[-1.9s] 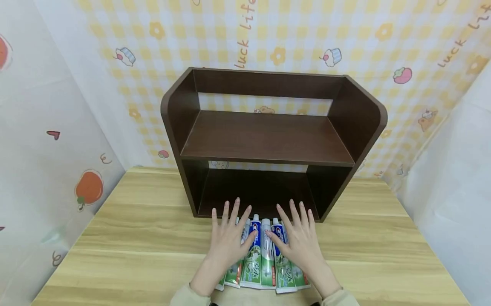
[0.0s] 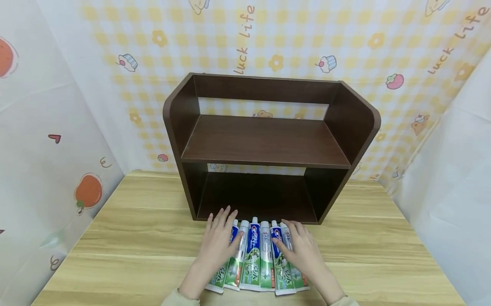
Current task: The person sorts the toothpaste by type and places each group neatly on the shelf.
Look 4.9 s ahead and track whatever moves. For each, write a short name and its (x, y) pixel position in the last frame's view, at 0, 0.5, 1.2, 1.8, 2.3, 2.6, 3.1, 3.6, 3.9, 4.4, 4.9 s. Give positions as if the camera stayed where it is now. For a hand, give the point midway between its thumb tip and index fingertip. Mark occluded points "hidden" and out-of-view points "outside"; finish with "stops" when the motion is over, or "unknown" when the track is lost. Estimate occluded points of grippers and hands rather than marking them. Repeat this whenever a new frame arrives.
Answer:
left hand: (236, 224) (229, 221) (223, 220) (216, 219) (211, 218) (207, 217) (204, 216) (197, 216) (197, 216) (194, 216) (191, 214)
right hand: (276, 232) (278, 232) (281, 234) (283, 236) (285, 237) (285, 237) (286, 238) stops

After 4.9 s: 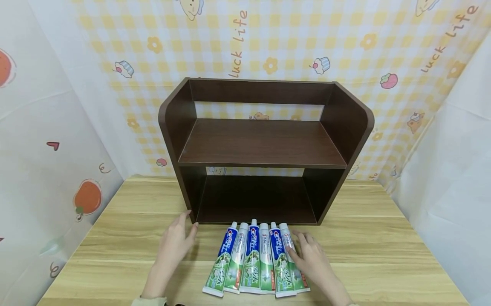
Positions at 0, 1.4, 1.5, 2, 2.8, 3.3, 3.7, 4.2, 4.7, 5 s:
silver and green toothpaste tube: (292, 259) (292, 259) (292, 259) (292, 259) (292, 259) (292, 259) (292, 259) (292, 259) (294, 253) (295, 246)
left hand: (189, 218) (184, 211) (184, 210) (185, 206) stops
right hand: (288, 241) (289, 244) (289, 244) (287, 247) (288, 250) (288, 254) (288, 256) (290, 255) (291, 250) (292, 244)

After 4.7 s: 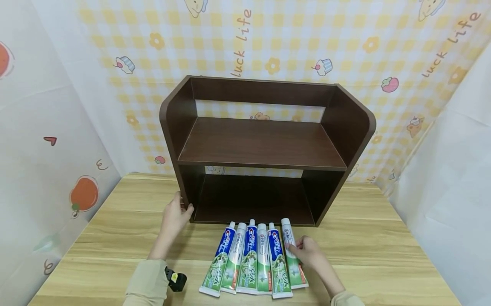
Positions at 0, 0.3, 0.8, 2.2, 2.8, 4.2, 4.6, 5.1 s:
silver and green toothpaste tube: (292, 254) (293, 248) (291, 236) (291, 210) (291, 204) stops
right hand: (289, 251) (290, 245) (287, 234) (289, 208) (290, 200) (290, 203) (292, 201) (291, 206)

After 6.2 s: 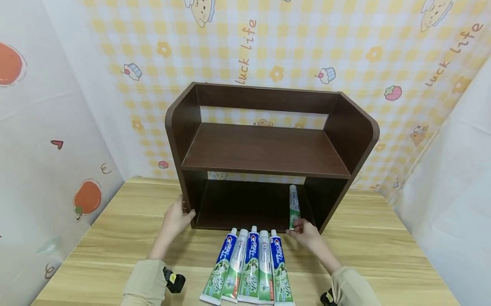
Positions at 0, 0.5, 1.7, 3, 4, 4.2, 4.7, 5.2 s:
blue and green Crest toothpaste tube: (279, 269) (279, 269) (279, 269) (279, 268) (283, 264) (284, 263) (287, 259) (290, 257)
right hand: (290, 232) (285, 239) (278, 252) (274, 259) (277, 256) (278, 254) (282, 249) (284, 246)

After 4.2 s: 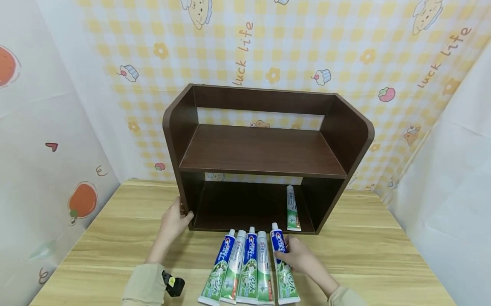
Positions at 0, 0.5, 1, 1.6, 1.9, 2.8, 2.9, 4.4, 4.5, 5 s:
blue and green Crest toothpaste tube: (282, 263) (285, 259) (288, 257) (290, 255) (294, 251) (300, 243) (301, 241) (304, 226) (305, 225) (307, 218)
right hand: (276, 254) (280, 250) (283, 246) (285, 242) (288, 238) (294, 230) (294, 229) (299, 213) (299, 212) (303, 205)

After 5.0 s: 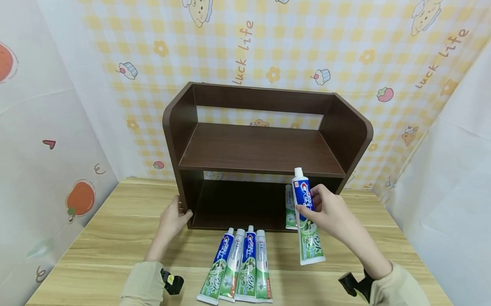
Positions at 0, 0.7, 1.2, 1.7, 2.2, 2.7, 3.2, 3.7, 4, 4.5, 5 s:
blue and green Crest toothpaste tube: (306, 217) (307, 203) (308, 187) (309, 174) (312, 163) (314, 153) stops
right hand: (302, 204) (304, 191) (305, 175) (307, 162) (310, 151) (312, 142) (312, 137) (308, 140) (308, 141) (306, 145) (307, 146)

